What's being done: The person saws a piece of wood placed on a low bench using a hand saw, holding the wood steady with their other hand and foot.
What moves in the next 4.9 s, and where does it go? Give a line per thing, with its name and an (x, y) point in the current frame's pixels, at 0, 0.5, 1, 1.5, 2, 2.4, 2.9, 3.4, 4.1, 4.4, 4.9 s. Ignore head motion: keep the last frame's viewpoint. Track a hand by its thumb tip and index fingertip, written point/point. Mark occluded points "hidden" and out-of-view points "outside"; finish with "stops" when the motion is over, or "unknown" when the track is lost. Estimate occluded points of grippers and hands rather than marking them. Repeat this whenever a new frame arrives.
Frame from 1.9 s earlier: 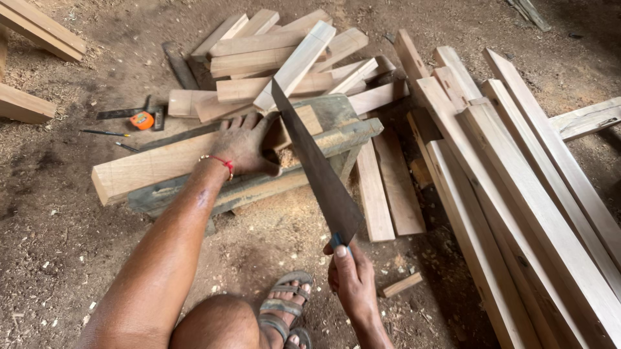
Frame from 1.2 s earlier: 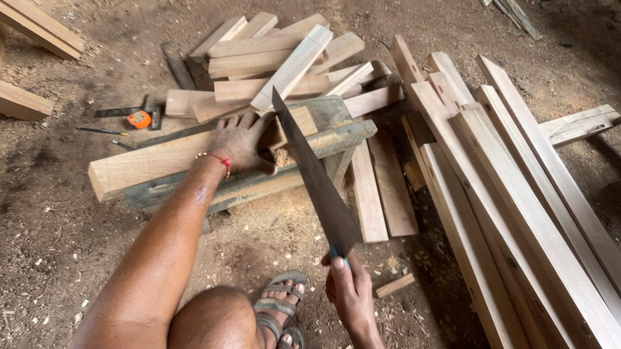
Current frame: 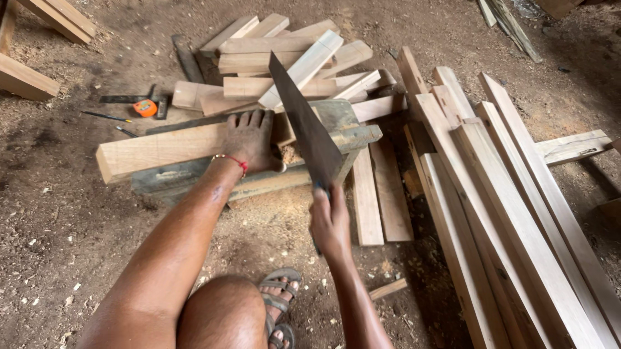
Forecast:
hand saw with blue handle: (311, 139) (307, 133) (330, 191) (341, 212) (318, 163) (340, 218) (328, 188) (309, 133) (313, 141) (348, 235) (332, 201)
right hand: (320, 193)/(320, 188) (314, 184)/(316, 178) (340, 255)/(339, 243) (348, 285)/(346, 270) (325, 226)/(327, 215) (351, 293)/(346, 282) (336, 260)/(330, 255) (314, 187)/(316, 183) (316, 198)/(320, 192) (353, 313)/(356, 293) (338, 273)/(334, 270)

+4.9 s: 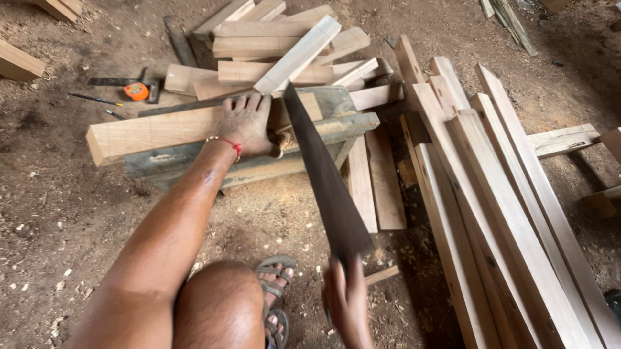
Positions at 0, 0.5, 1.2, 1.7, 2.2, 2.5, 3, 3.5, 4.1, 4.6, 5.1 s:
hand saw with blue handle: (331, 190) (306, 127) (310, 138) (310, 132) (329, 188) (316, 150) (310, 127) (332, 190) (340, 212) (339, 208) (318, 150)
wooden beam with angled end: (202, 125) (209, 131) (203, 127) (208, 131) (211, 136) (206, 131) stops
right hand: (336, 260)/(331, 257) (309, 183)/(317, 176) (315, 198)/(324, 182) (314, 184)/(318, 179) (334, 250)/(331, 251) (322, 213)/(329, 205) (311, 179)/(315, 173) (338, 252)/(335, 255) (346, 283)/(343, 277) (345, 278)/(340, 280) (320, 202)/(328, 196)

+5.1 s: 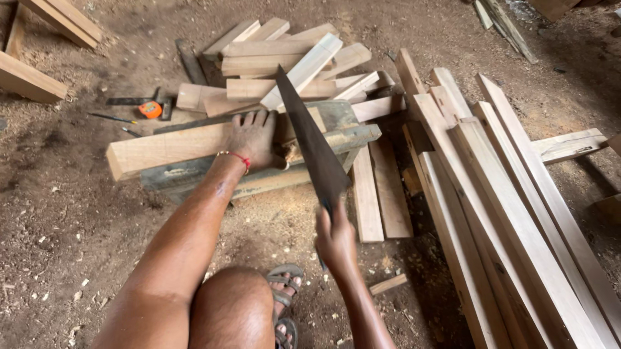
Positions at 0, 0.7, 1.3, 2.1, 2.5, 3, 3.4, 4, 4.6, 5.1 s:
hand saw with blue handle: (319, 158) (325, 170) (314, 148) (328, 199) (317, 159) (338, 236) (347, 236) (355, 237) (338, 222) (321, 177)
left hand: (286, 170)/(269, 111) (286, 169)/(270, 111) (286, 168)/(269, 108) (285, 170)/(269, 109) (286, 169)/(268, 108) (289, 161)/(271, 105) (285, 141)/(271, 104) (285, 140)/(273, 106) (285, 166)/(271, 105) (289, 168)/(270, 109)
right hand: (322, 210)/(330, 204) (328, 232)/(335, 225) (319, 211)/(332, 193) (335, 263)/(330, 268) (321, 213)/(323, 208) (344, 306)/(341, 298) (347, 302)/(343, 297) (355, 301)/(343, 303) (344, 289)/(334, 298) (328, 235)/(329, 233)

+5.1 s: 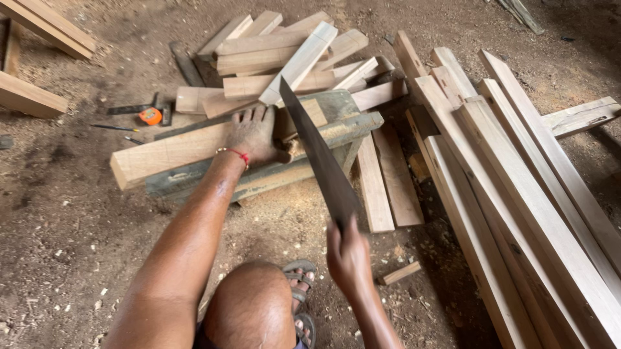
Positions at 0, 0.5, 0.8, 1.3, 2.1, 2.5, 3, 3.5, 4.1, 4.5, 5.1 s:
hand saw with blue handle: (325, 169) (348, 218) (318, 149) (336, 208) (363, 223) (364, 215) (365, 217) (367, 220) (373, 219) (342, 210) (331, 214)
wooden beam with angled end: (216, 142) (220, 139) (220, 139) (220, 138) (223, 130) (211, 142) (211, 145) (209, 149) (208, 133) (211, 139) (207, 139)
left hand: (292, 163)/(269, 106) (294, 160)/(272, 101) (290, 160)/(271, 103) (290, 159)/(271, 101) (288, 137)/(278, 96) (280, 137)/(279, 112) (282, 138)/(278, 119) (283, 139)/(276, 120) (278, 113)/(265, 108) (281, 165)/(263, 99) (283, 162)/(258, 99)
right hand: (336, 226)/(337, 224) (361, 286)/(353, 292) (327, 196)/(328, 193) (351, 278)/(343, 279) (362, 280)/(352, 278) (364, 274)/(354, 271) (364, 275)/(356, 270) (364, 276)/(356, 269) (373, 277)/(362, 282) (356, 277)/(348, 285) (348, 277)/(341, 283)

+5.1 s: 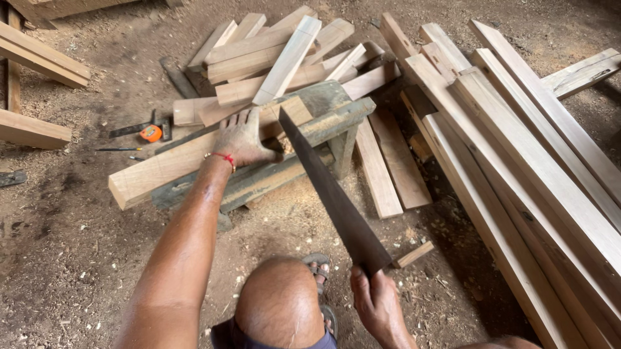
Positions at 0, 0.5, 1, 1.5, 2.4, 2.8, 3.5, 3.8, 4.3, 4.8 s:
hand saw with blue handle: (339, 207) (300, 138) (317, 165) (342, 210) (339, 222) (365, 207) (365, 207) (368, 206) (372, 208) (373, 202)
wooden beam with angled end: (209, 151) (214, 154) (213, 155) (213, 149) (210, 148) (214, 146) (212, 155) (216, 161) (216, 163) (211, 151)
left hand: (285, 163)/(253, 106) (284, 165)/(254, 111) (284, 165)/(255, 114) (283, 161)/(256, 108) (280, 162)/(253, 105) (274, 133)/(257, 102) (280, 142)/(271, 118) (285, 146)/(272, 123) (284, 144)/(288, 115) (281, 163)/(270, 105)
right hand: (362, 268)/(357, 275) (316, 184)/(318, 181) (335, 215)/(336, 214) (369, 274)/(362, 288) (363, 288)/(355, 288) (380, 273)/(373, 285) (373, 266)/(365, 272) (375, 266)/(368, 275) (379, 267)/(372, 278) (381, 260)/(372, 273)

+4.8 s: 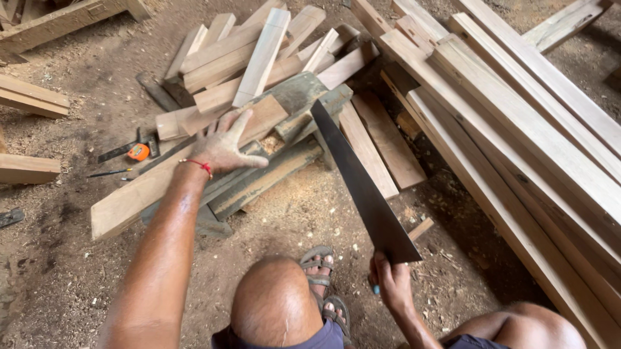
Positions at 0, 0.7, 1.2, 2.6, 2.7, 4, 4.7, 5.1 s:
hand saw with blue handle: (365, 193) (315, 160) (304, 157) (284, 143) (278, 135) (314, 171) (319, 173) (298, 153)
wooden beam with angled end: (192, 165) (187, 171) (185, 169) stops
left hand: (265, 166)/(246, 110) (271, 165)/(243, 109) (271, 165)/(241, 116) (269, 166)/(244, 113) (268, 165)/(244, 111) (273, 171)/(235, 117) stops
right hand: (380, 251)/(373, 264) (344, 220)/(344, 222) (336, 214)/(335, 216) (313, 196)/(314, 192) (305, 184)/(307, 179) (348, 231)/(345, 231) (349, 234)/(348, 238) (324, 211)/(327, 201)

